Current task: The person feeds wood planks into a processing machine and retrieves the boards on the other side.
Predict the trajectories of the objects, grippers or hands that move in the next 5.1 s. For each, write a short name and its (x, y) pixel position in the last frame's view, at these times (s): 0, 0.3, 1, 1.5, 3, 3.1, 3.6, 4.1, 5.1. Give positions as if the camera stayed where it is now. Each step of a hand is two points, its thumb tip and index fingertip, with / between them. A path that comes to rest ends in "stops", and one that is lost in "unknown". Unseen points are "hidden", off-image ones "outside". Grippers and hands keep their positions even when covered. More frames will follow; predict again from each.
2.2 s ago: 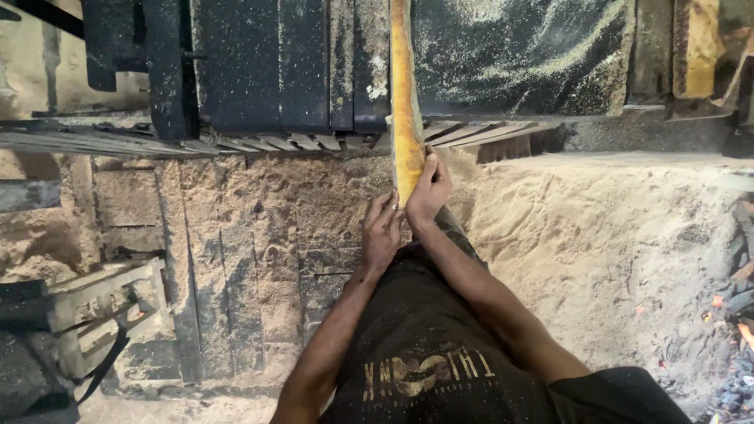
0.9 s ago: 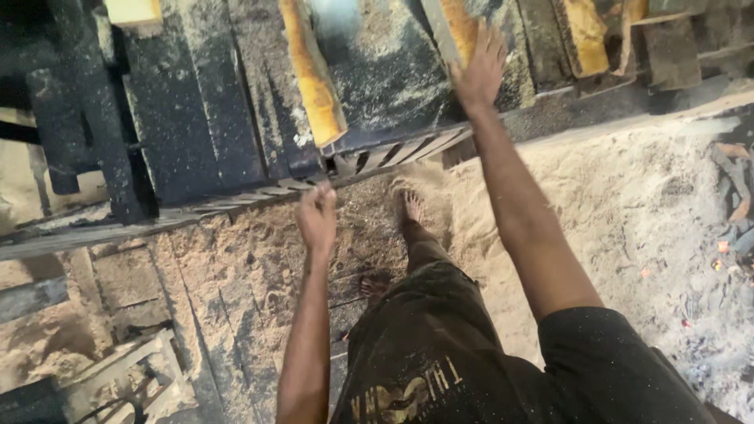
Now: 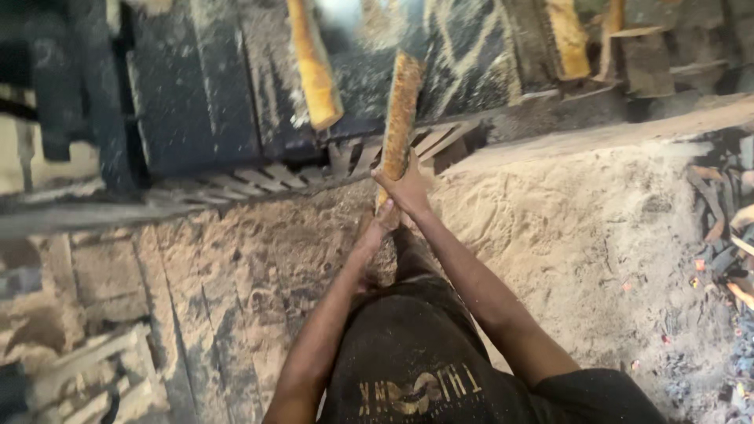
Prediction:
short orange speckled plank: (399, 127) (359, 180) (377, 200) (333, 173) (313, 119) (315, 114) (317, 86) (305, 71) (294, 77)
left hand: (387, 199)/(390, 199) (360, 253)/(366, 254) (384, 278)/(378, 243) (359, 253)/(347, 232) (315, 187)/(310, 175) (320, 185)/(314, 172) (321, 159)/(315, 150) (310, 129)/(302, 124) (297, 135)/(290, 127)
right hand: (375, 173)/(409, 146) (348, 230)/(374, 196) (412, 213)/(373, 195) (321, 217)/(349, 182) (335, 135)/(343, 125) (342, 135)/(343, 123) (349, 113)/(349, 103) (343, 103)/(351, 95) (314, 130)/(319, 123)

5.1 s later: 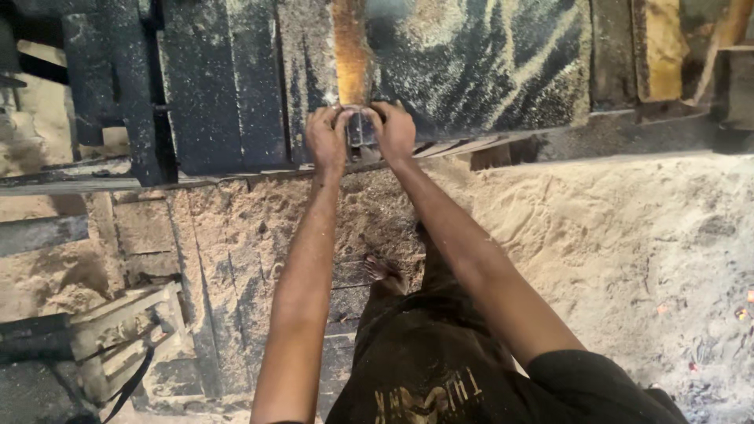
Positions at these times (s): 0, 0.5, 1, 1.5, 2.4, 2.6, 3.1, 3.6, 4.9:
short orange speckled plank: (351, 52) (363, 32) (327, 23) (327, 23) hidden hidden hidden hidden hidden
long thin yellow plank with bark: (661, 51) (661, 51) (661, 51) (641, 23) (471, 176) (438, 190) (362, 207) (334, 194) (350, 166)
left hand: (348, 116)/(341, 106) (350, 95)/(344, 94) (357, 218)/(354, 233) (371, 266)/(365, 264) (403, 272)/(393, 252) (393, 303)/(390, 287) (384, 330)/(368, 302) (384, 300)/(369, 280) (371, 278)/(369, 261)
right hand: (365, 112)/(370, 105) (375, 93)/(378, 91) (513, 100)/(507, 95) (601, 86)/(619, 50) (428, 210)/(458, 198) (400, 224)/(439, 209) (355, 265)/(385, 227) (347, 236)/(369, 196) (361, 234)/(385, 208)

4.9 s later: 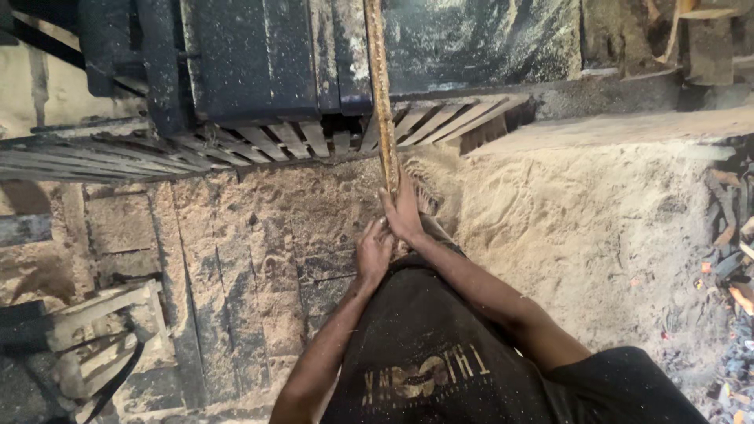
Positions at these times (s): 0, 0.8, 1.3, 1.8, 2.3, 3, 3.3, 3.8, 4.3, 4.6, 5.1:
long thin yellow plank with bark: (382, 100) (368, 50) (366, 49) (377, 17) outside outside outside outside hidden hidden hidden
thin curved bark strip: (676, 29) (676, 29) (676, 29) (676, 29) (676, 26) (535, 18) (525, 33) (512, 77) (499, 68) (462, 86) (381, 147)
left hand: (392, 237)/(388, 221) (378, 165)/(376, 154) (375, 145)/(370, 139) (372, 88)/(362, 86) (389, 206)/(382, 210) (428, 194)/(422, 189) (427, 199)/(423, 195) (435, 180)/(423, 171) (463, 189)/(445, 178) (425, 246)/(411, 234) (413, 317)/(389, 295)
right hand: (381, 191)/(402, 166) (364, 118)/(384, 97) (377, 130)/(381, 119) (391, 113)/(393, 108) (651, 44)/(685, 35) (483, 112)/(508, 102) (458, 120)/(515, 97) (485, 166)/(484, 156) (457, 125)/(479, 115) (414, 187)/(443, 170) (378, 263)/(395, 218)

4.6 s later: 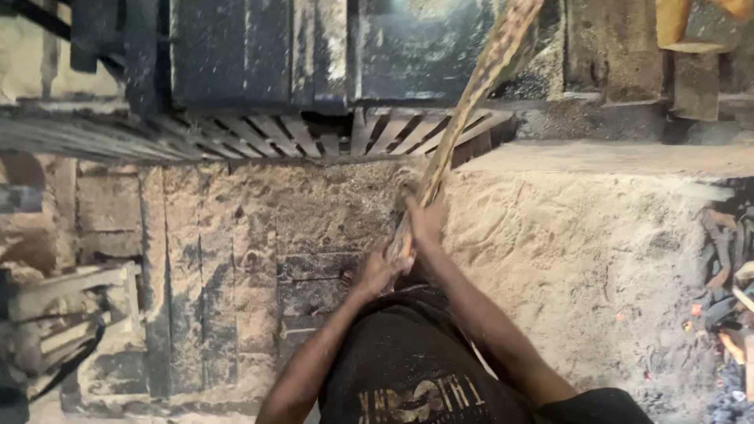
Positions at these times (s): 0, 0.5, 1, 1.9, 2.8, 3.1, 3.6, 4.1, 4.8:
thin curved bark strip: (467, 106) (365, 149) (343, 150) (354, 106) (359, 128) (361, 123) (365, 106) (363, 60) (379, 55)
left hand: (410, 262)/(398, 247) (390, 330)/(370, 304) (383, 312)/(357, 279) (379, 263)/(359, 235) (376, 240)/(373, 236) (378, 240)/(369, 232) (379, 224)/(369, 216) (364, 151)/(371, 155) (374, 145)/(353, 149)
right hand: (407, 200)/(439, 186) (360, 274)/(383, 230) (350, 256)/(375, 213) (349, 206)/(375, 167) (352, 223)/(382, 186) (355, 223)/(385, 184) (356, 204)/(387, 165) (343, 132)/(386, 99) (386, 130)/(398, 120)

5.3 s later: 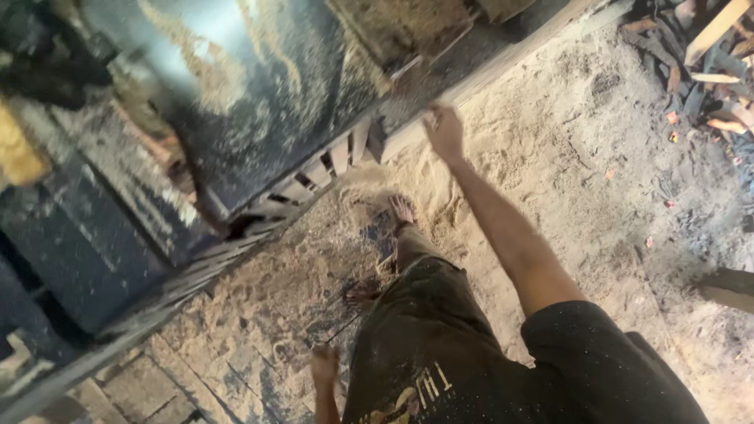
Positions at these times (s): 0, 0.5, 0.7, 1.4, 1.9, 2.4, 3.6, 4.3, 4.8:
wide yellow wood slab: hidden outside outside (397, 71) (341, 140) (253, 250) (229, 183) (231, 160) (227, 139)
left hand: (333, 335)/(321, 335) (367, 330)/(358, 331) (370, 328)/(358, 331) (396, 224)/(382, 211) (329, 225)/(319, 211) (284, 340)/(280, 323) (217, 296)/(221, 285) (250, 275)/(251, 267) (222, 254)/(224, 247)
right hand: (423, 119)/(427, 108) (417, 3)/outside (416, 2)/outside (438, 169)/(475, 140) (367, 212)/(374, 192) (306, 315)/(317, 281) (250, 255)/(272, 229) (235, 220)/(240, 203) (224, 184)/(227, 166)

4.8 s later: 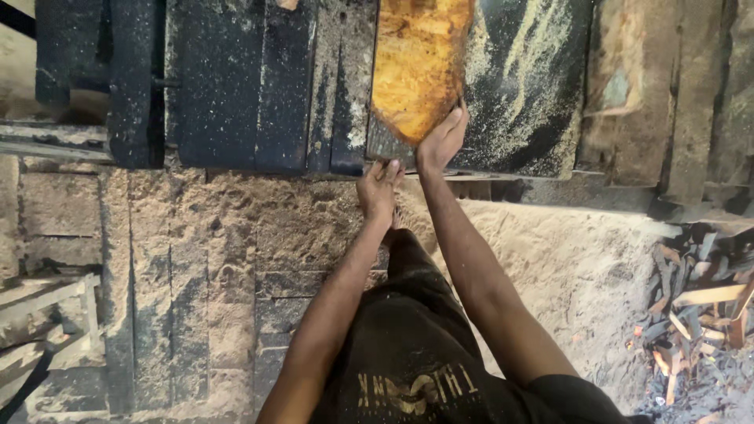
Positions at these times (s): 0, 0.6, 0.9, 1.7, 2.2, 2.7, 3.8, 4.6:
wide yellow wood slab: (419, 73) (399, 36) (367, 10) (367, 10) (367, 10) hidden hidden hidden
orange-brown plank with gray bark patches: (617, 57) (617, 57) (617, 57) (555, 95) (473, 160) (391, 198) (368, 177) (371, 175)
left hand: (394, 159)/(394, 155) (400, 278)/(400, 269) (370, 296)/(360, 287) (401, 251)/(392, 240) (427, 256)/(416, 253) (360, 296)/(352, 281) (362, 243)/(343, 224) (369, 259)/(349, 227)
right hand: (458, 109)/(461, 98) (464, 69)/(468, 64) (560, 95)/(574, 90) (492, 165)/(544, 151) (438, 243)/(453, 228) (371, 281)/(395, 254) (367, 224)/(392, 200) (380, 212)/(396, 190)

